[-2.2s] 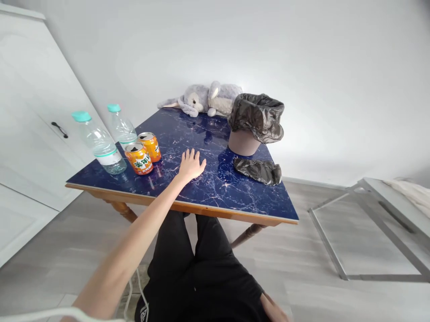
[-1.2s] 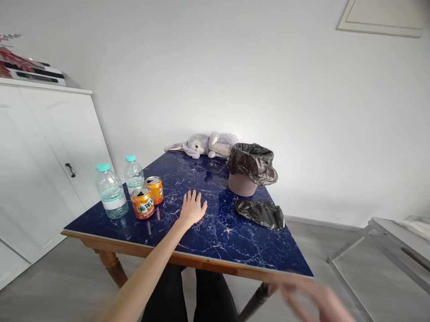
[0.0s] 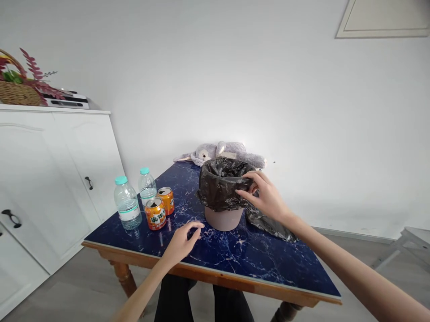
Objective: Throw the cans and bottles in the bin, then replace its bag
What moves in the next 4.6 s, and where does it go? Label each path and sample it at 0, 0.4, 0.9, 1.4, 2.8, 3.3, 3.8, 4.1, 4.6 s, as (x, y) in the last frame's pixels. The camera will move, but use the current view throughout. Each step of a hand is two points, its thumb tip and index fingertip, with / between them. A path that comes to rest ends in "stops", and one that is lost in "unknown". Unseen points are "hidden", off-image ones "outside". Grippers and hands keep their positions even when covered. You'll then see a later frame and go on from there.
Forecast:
mauve waste bin: (224, 206) (225, 205) (225, 205) (225, 205) (228, 207) (229, 207) (229, 206) (231, 206) (234, 206)
orange soda can: (155, 215) (155, 215) (161, 219) (218, 158) hidden hidden hidden hidden hidden
orange soda can: (166, 200) (166, 200) (166, 200) (166, 200) (175, 188) (227, 174) (235, 179) stops
clear plastic bottle with teal cap: (128, 205) (128, 205) (128, 205) (128, 205) (128, 205) (128, 205) (128, 205) (125, 206) (229, 156)
left hand: (202, 229)/(205, 227) (192, 230)/(197, 229) (167, 214)/(166, 202) (224, 159)/(222, 140) (181, 183)/(179, 171) (238, 166)/(237, 161) (139, 172)/(129, 163) (127, 184)/(125, 177) (223, 145)/(224, 138)
right hand: (239, 189)/(241, 178) (253, 213)/(252, 210) (246, 233)/(243, 236) (246, 232)/(242, 234) (252, 168)/(248, 160) stops

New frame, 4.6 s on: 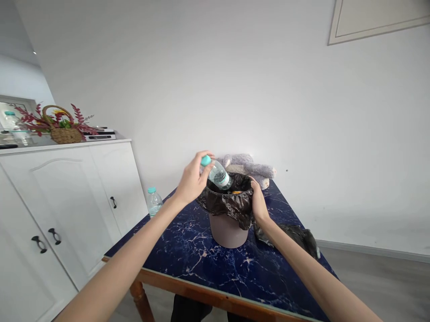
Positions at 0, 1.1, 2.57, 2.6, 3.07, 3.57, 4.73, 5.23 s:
mauve waste bin: (229, 222) (231, 220) (214, 233) stops
black bin bag: (227, 200) (224, 195) (229, 198) (229, 198) (227, 199) (226, 176) (224, 214) (226, 217)
clear plastic bottle with teal cap: (155, 204) (186, 160) (201, 191) stops
left hand: (214, 164)/(215, 157) (172, 148)/(179, 140) (205, 179)/(205, 179) (205, 179)/(205, 179) (188, 179)/(186, 181) (184, 155)/(174, 155) (160, 208)/(149, 195) (158, 226)/(166, 217)
right hand: (254, 182)/(249, 175) (253, 182)/(248, 178) (250, 180)/(249, 190) (248, 180)/(248, 189) (250, 184)/(248, 177) (262, 153)/(262, 142) (298, 228)/(295, 219) (279, 259)/(277, 261)

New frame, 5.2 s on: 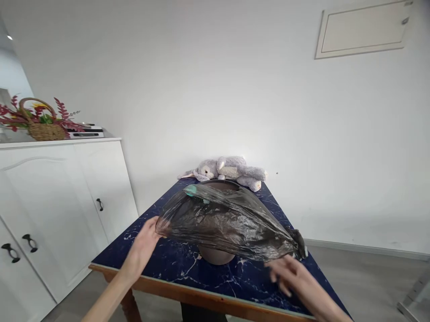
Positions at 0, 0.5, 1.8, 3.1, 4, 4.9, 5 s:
black bin bag: (222, 219) (221, 196) (216, 190) (213, 193) (215, 194) (212, 187) (212, 187)
right hand: (274, 259)/(271, 262) (251, 195)/(247, 194) (212, 179)/(209, 178) (196, 154)/(194, 172) (214, 173)/(211, 173) (221, 162)/(223, 168) (226, 157)/(226, 165)

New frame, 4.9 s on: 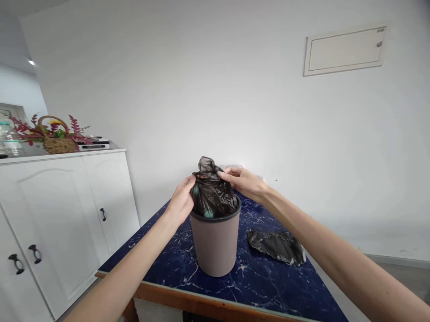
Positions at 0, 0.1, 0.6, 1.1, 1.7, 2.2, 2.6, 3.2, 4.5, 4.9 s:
black bin bag: (213, 194) (213, 194) (213, 200) (212, 203) (214, 200) (215, 201) (216, 201) (213, 201) (211, 205) (220, 177)
left hand: (199, 175)/(203, 177) (198, 174)/(201, 177) (205, 178)/(202, 181) (206, 181)/(203, 187) (212, 187)/(208, 185) (213, 191)/(212, 190) (209, 186)/(206, 184) (211, 177)/(212, 179) (179, 192)/(184, 195) (179, 227)/(178, 234)
right hand: (220, 172)/(222, 178) (224, 168)/(225, 174) (201, 178)/(211, 184) unknown

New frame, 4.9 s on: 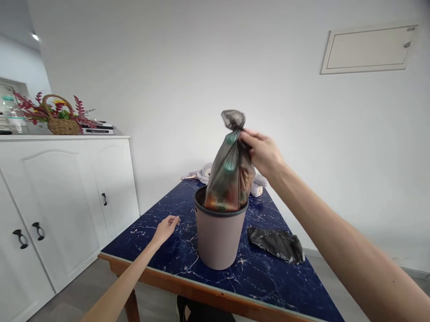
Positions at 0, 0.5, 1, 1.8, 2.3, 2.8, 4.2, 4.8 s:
black bin bag: (230, 170) (294, 187) (261, 197) (268, 207) stops
black bin bag: (276, 244) (276, 244) (276, 244) (276, 244) (274, 243) (279, 247) (292, 253) (280, 263)
left hand: (181, 217)/(180, 224) (181, 229)/(181, 233) (182, 230)/(182, 234) (184, 230)/(184, 234) (187, 233)/(186, 238) (241, 289)/(244, 269) (259, 250)/(259, 233) (272, 259)/(273, 232)
right hand: (238, 133)/(241, 133) (290, 141)/(292, 141) (276, 179)/(276, 182) (285, 221)/(290, 213) (284, 260)/(279, 247) (292, 257)/(288, 250) (310, 272)/(311, 264) (291, 262)/(301, 248)

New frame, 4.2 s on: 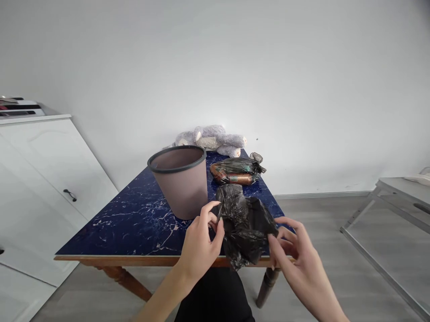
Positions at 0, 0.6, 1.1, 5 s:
black bin bag: (245, 225) (233, 234) (254, 233) (216, 191)
left hand: (220, 222)/(220, 204) (236, 225)/(237, 198) (240, 221)/(231, 208) (182, 216)/(184, 199)
right hand: (270, 232)/(273, 222) (253, 225)/(264, 208) (289, 244)/(292, 222) (187, 156)/(184, 159)

